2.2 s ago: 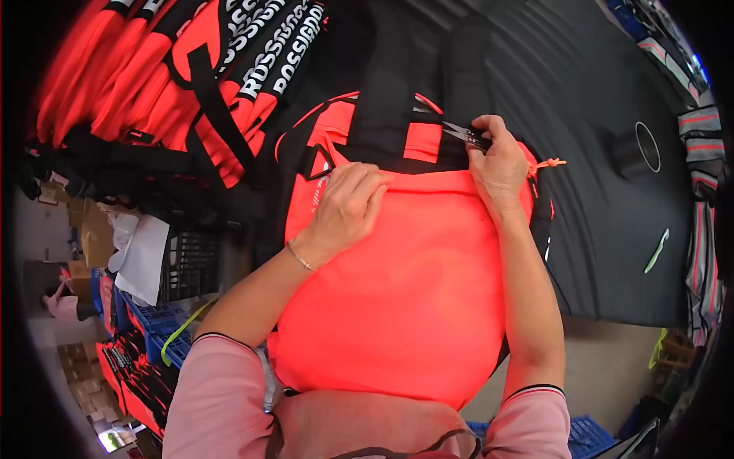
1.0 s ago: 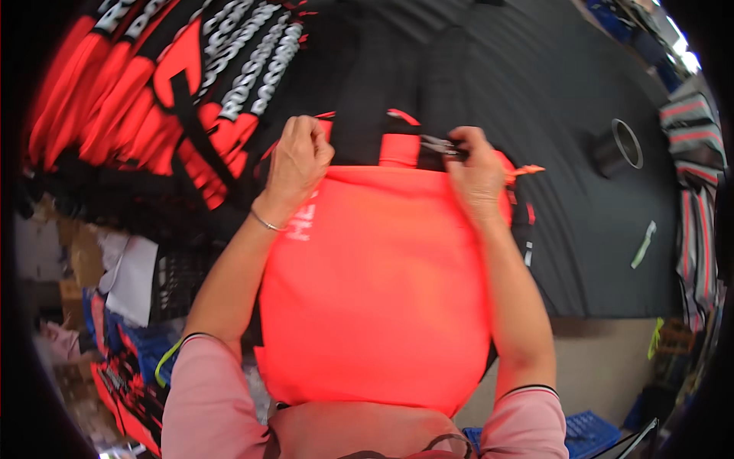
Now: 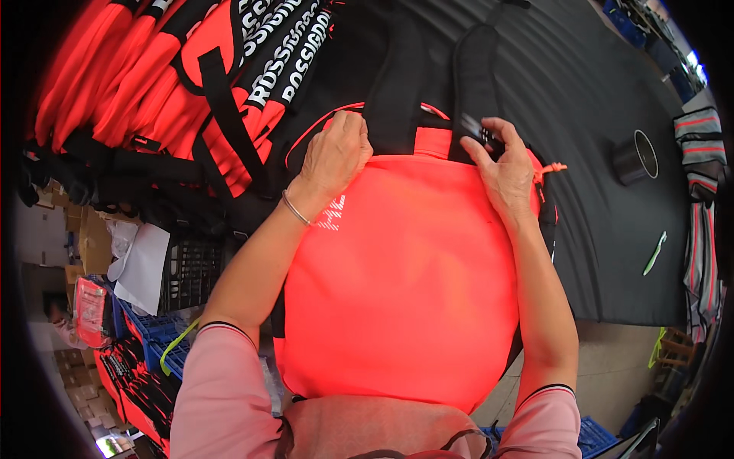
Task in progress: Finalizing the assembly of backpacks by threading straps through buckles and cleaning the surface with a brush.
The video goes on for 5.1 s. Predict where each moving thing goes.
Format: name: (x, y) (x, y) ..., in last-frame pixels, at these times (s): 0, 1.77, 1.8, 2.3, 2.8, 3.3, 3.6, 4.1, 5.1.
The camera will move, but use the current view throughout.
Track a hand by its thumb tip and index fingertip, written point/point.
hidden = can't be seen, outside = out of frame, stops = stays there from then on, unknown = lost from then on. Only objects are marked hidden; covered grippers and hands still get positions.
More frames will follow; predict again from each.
neon red backpack with black trim: (406, 250) (399, 254) (399, 254) (401, 255) (400, 248) (412, 244) (416, 239) (400, 276) (405, 303)
black thread snips: (479, 132) (392, 147) (391, 147) (400, 146) (527, 115) (583, 136) (578, 138) (563, 179) (506, 293)
left hand: (360, 133)/(357, 128) (369, 205)/(371, 190) (369, 205)/(372, 190) (369, 204)/(367, 185) (366, 205)/(371, 179) (455, 114)/(448, 107) (473, 59)/(470, 81) (485, 194)/(485, 179) (441, 324)/(462, 314)
right hand: (473, 141)/(486, 129) (391, 152)/(407, 140) (388, 154)/(404, 140) (395, 151)/(409, 139) (539, 97)/(512, 100) (569, 113)/(556, 123) (567, 115)/(551, 122) (531, 150)/(541, 186) (479, 297)/(475, 312)

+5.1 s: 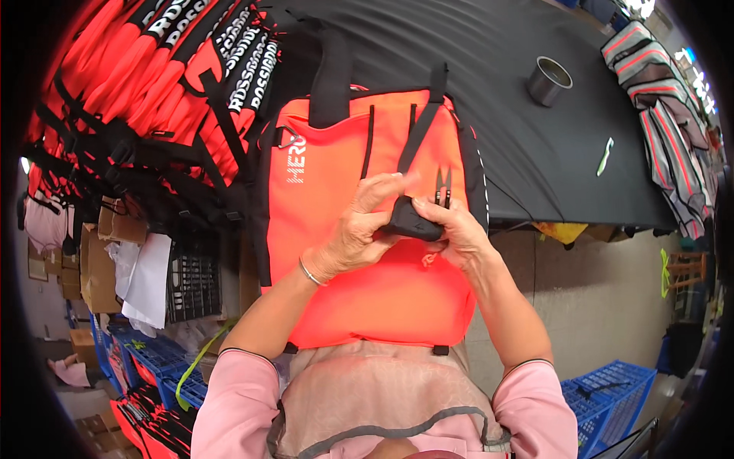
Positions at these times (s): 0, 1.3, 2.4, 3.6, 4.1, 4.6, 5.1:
neon red backpack with black trim: (365, 218) (372, 213) (380, 233) (368, 228) stops
black thread snips: (443, 190) (490, 212) (503, 322) (435, 220) (448, 289) (435, 297) (432, 296)
left hand: (402, 236)/(412, 215) (395, 249)/(408, 240) (412, 301)/(405, 281) (373, 275)/(382, 270) (379, 287)/(384, 292) stops
right hand: (419, 195)/(426, 216) (480, 210)/(484, 202) (485, 323)/(484, 315) (403, 229)/(418, 218) (442, 299)/(452, 277) (440, 307)/(443, 288) (440, 305)/(441, 287)

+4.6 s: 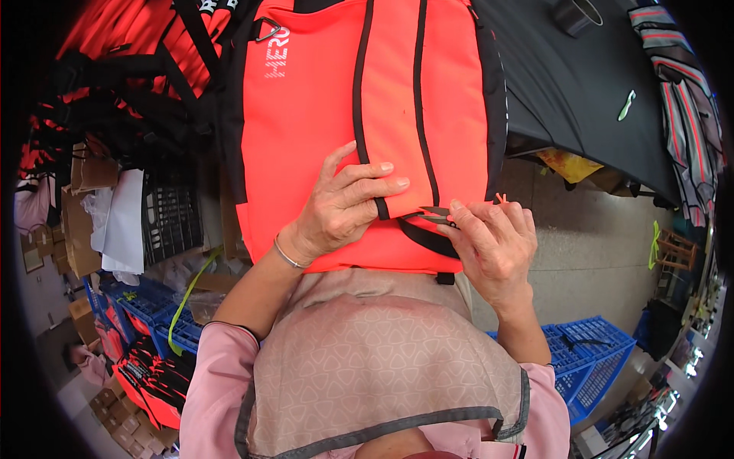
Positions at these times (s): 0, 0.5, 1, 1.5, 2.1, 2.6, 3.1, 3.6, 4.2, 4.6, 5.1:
black thread snips: (445, 217) (441, 216) (438, 215) (459, 206) (445, 211) (492, 182) (473, 159) (458, 164) (454, 165) (450, 166) (480, 168)
left hand: (377, 202)/(382, 208) (377, 203)/(378, 210) (376, 201)/(377, 208) (385, 205)/(388, 202) (386, 207)/(395, 201) (397, 193)/(403, 171) (404, 174)/(410, 156) (402, 173)/(396, 166) (401, 172)/(387, 173) (400, 171)/(391, 174) (398, 177)/(405, 170)
right hand: (449, 230)/(456, 206) (449, 228)/(453, 204) (447, 224)/(454, 202) (455, 220)/(470, 199) (445, 222)/(460, 207) (452, 196)/(467, 164) (471, 171)/(485, 150) (464, 177)/(472, 153) (462, 176)/(468, 154) (455, 176)/(462, 153) (469, 179)/(477, 163)

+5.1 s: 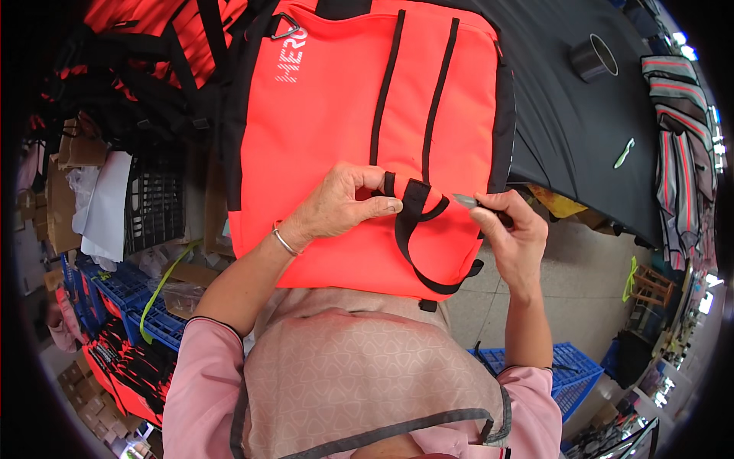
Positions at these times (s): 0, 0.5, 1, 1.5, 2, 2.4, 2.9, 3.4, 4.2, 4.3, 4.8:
neon red backpack with black trim: (367, 142) (372, 140) (373, 141) (373, 138) (374, 138) (376, 138) (380, 135) (370, 132) (368, 137) (369, 135) (379, 141)
black thread snips: (479, 208) (462, 236) (476, 145) (456, 134) (452, 147) (457, 143) (449, 202) (610, 147) (414, 14) (413, 13) outside
left hand: (397, 205)/(405, 199) (425, 180)/(405, 187) (417, 204)/(423, 202) (409, 202)/(380, 192) (408, 210)/(434, 159) (411, 206)/(425, 169) (417, 201)/(414, 178) (397, 206)/(400, 194) (339, 82)/(330, 78) (340, 82)/(330, 79) (366, 78)/(366, 50)
right hand: (467, 217)/(477, 202) (411, 259)/(463, 201) (462, 145)/(459, 140) (425, 161)/(428, 155) (419, 164)/(421, 160) (437, 152)/(431, 146) (443, 207)/(463, 199) (582, 130)/(592, 116) (402, 19)/(411, 34) (400, 18)/(406, 32) outside

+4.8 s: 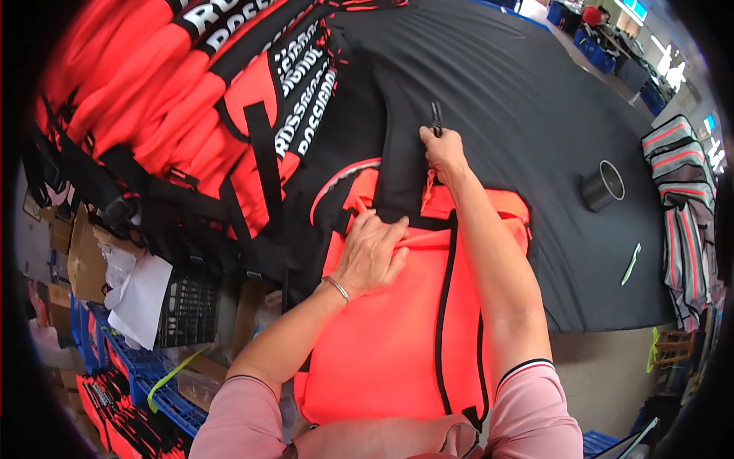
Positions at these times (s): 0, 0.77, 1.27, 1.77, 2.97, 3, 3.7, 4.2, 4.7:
neon red backpack with black trim: (411, 298) (401, 324) (414, 308) (416, 306) (407, 311) (409, 309) (402, 313) (411, 311) (409, 307)
black thread snips: (437, 120) (529, 261) (470, 281) (476, 341) (522, 335) (522, 340) (425, 379) (430, 364) (451, 396)
left hand: (404, 250)/(404, 221) (464, 238)/(464, 212) (434, 344)/(445, 319) (441, 336)/(443, 323) (390, 380)/(401, 365) (377, 383)/(394, 367) (382, 421)/(387, 396) (392, 401)/(392, 400) (400, 390)/(394, 376)
right hand: (418, 130)/(423, 140) (495, 240)/(500, 219) (443, 288)/(443, 297) (475, 345)/(478, 337) (503, 339)/(510, 325) (507, 337)/(516, 321) (408, 384)/(421, 356) (410, 368)/(410, 356) (438, 403)/(460, 390)

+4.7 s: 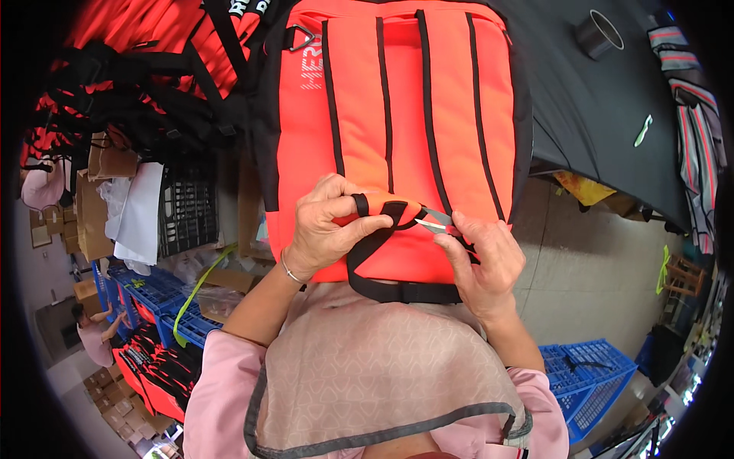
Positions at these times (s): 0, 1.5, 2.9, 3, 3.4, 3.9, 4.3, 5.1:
black thread snips: (447, 227) (455, 188) (444, 196) (444, 197) (444, 196) (451, 186) (434, 193) (446, 197)
left hand: (388, 225)/(379, 205) (396, 196)/(385, 200) (401, 202)/(383, 207) (402, 202)/(383, 207) (400, 200)/(382, 205) (397, 197)/(383, 205) (399, 200)/(384, 207) (393, 206)/(386, 206)
right hand: (434, 239)/(457, 216) (442, 192)/(458, 183) (442, 205)/(457, 192) (443, 205)/(457, 192) (435, 196)/(446, 190) (439, 192)/(452, 180) (435, 203)/(451, 187) (440, 202)/(454, 196)

